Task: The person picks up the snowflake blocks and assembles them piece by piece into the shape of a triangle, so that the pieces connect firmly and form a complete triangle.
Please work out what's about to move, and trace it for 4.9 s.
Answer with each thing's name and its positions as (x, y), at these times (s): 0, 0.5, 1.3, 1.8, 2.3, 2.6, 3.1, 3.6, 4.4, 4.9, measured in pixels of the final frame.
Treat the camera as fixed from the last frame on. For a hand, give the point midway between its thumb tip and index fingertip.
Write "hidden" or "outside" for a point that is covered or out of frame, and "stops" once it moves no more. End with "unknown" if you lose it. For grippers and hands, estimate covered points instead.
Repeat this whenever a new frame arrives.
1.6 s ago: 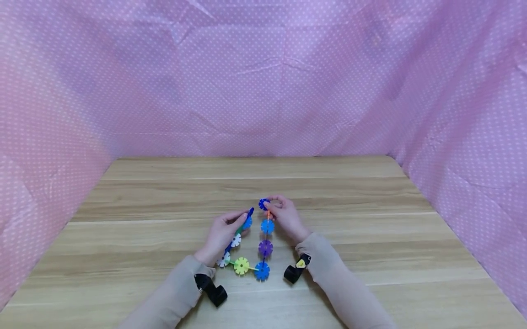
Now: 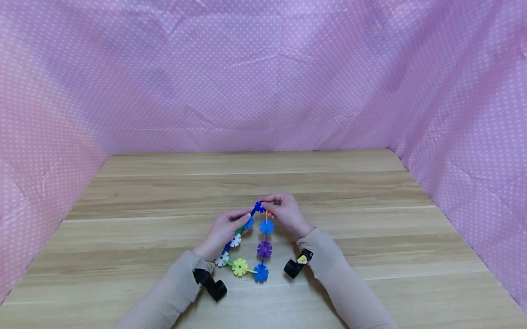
multicolored chain of snowflake blocks: (248, 247) (246, 251) (249, 242) (253, 240) (253, 241) (264, 245) (259, 246) (259, 247) (257, 248) (253, 248)
dark blue snowflake block: (260, 207) (259, 212) (251, 201) (252, 200) (254, 201) (248, 207) (247, 207) (247, 208) stops
left hand: (250, 215) (250, 222) (244, 210) (247, 207) (248, 209) (239, 210) (244, 206) (244, 206) (246, 208) (248, 208)
right hand: (259, 204) (257, 211) (258, 209) (256, 214) (257, 216) (256, 218) (254, 220) stops

